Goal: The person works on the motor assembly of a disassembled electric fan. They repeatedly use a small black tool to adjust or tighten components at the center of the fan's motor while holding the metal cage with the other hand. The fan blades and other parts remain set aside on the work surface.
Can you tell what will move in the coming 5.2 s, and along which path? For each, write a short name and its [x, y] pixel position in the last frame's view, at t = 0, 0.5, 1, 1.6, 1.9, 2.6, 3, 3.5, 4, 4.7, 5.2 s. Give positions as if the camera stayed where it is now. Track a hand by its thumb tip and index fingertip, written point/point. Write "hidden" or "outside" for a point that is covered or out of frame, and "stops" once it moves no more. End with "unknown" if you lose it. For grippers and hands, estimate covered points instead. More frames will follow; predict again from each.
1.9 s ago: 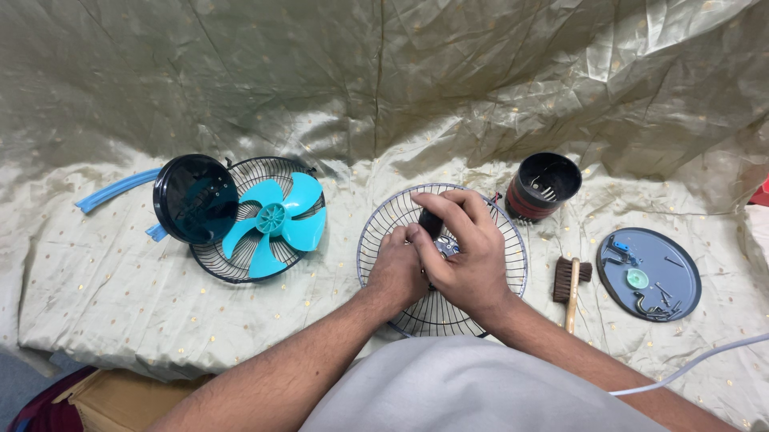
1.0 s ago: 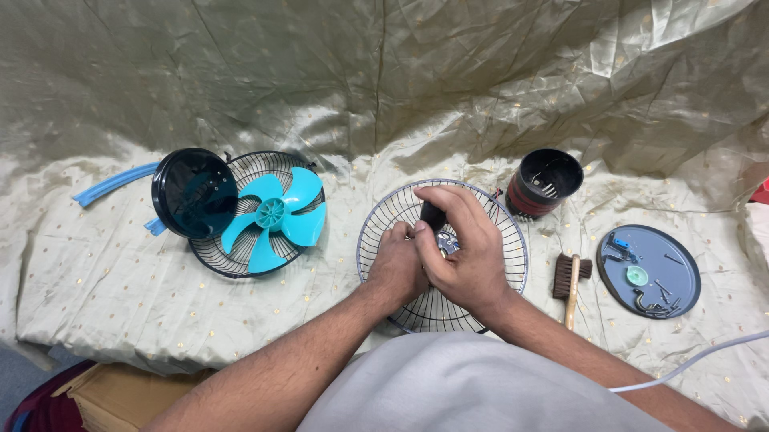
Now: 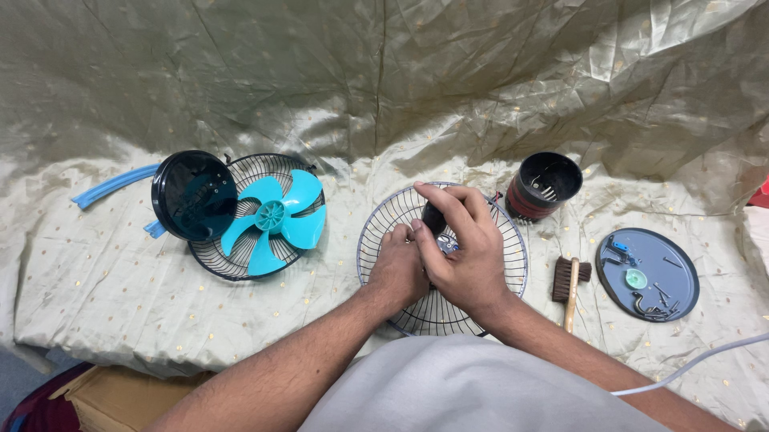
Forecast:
black-handled screwdriver: [431, 220] [434, 219] [431, 220] [440, 217] [438, 219] [436, 225] [436, 223] [433, 210] [488, 187] [470, 253] [548, 281]
left hand: [425, 277]/[422, 254] [426, 278]/[423, 253] [426, 277]/[421, 251] [426, 272]/[424, 258] [425, 270]/[425, 253] [427, 275]/[425, 252] [425, 280]/[420, 265] [433, 284]/[422, 261] [426, 275]/[423, 263] [417, 266]/[418, 247] [376, 245]/[374, 256]
right hand: [419, 228]/[421, 192] [420, 225]/[426, 190] [417, 227]/[423, 197] [427, 225]/[431, 189] [421, 224]/[433, 192] [420, 227]/[430, 195] [419, 226]/[428, 193] [425, 219]/[431, 179] [518, 163]/[539, 126] [459, 264]/[456, 237] [499, 246]/[525, 243]

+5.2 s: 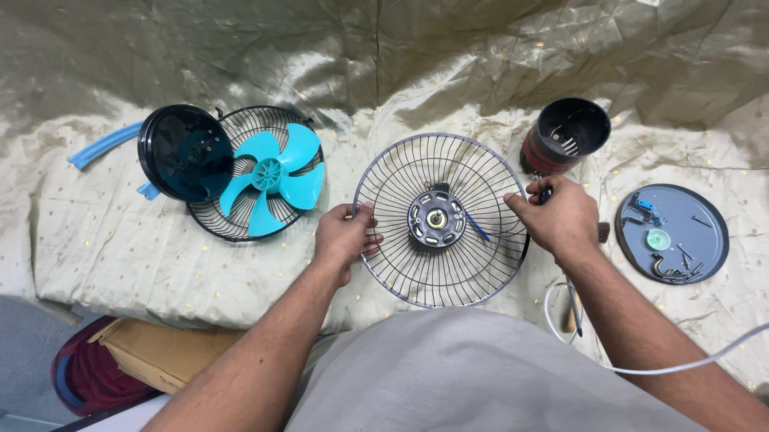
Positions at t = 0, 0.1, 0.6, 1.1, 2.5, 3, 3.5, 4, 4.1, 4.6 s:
black-handled screwdriver: [554, 240] [559, 254] [557, 258] [549, 260] [435, 182] [442, 179] [406, 178] [409, 179] [405, 185] [401, 185]
left hand: [371, 205]/[371, 216] [373, 206]/[377, 216] [366, 202]/[371, 211] [412, 229]/[409, 212] [405, 227]/[404, 217] [406, 225]/[403, 217] stops
right hand: [502, 203]/[531, 199] [504, 210]/[526, 206] [511, 210]/[513, 208] [504, 216]/[510, 211] [424, 178]/[442, 147] [431, 175]/[450, 144] [389, 188]/[394, 142] [408, 187]/[396, 149] [398, 198]/[389, 161] [385, 196]/[383, 161]

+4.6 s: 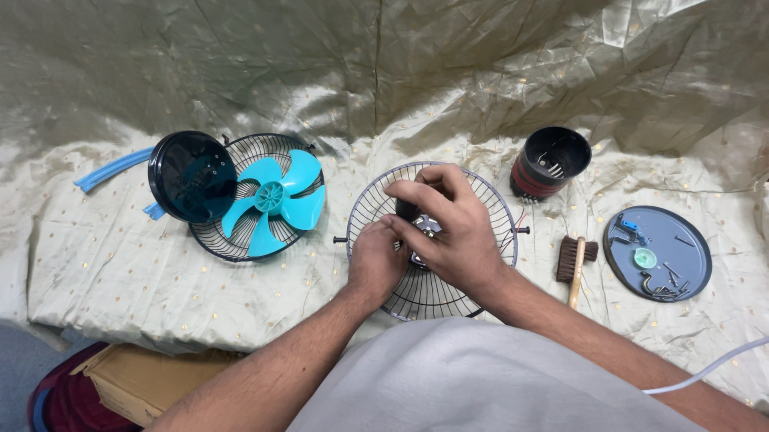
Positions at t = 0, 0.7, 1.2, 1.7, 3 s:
black-handled screwdriver: [406, 210] [409, 203] [411, 187] [411, 198] [422, 200]
right hand: [390, 220]/[390, 187] [404, 221]/[397, 176] [407, 198]/[400, 155] [395, 206]/[399, 173] [408, 207]/[408, 172]

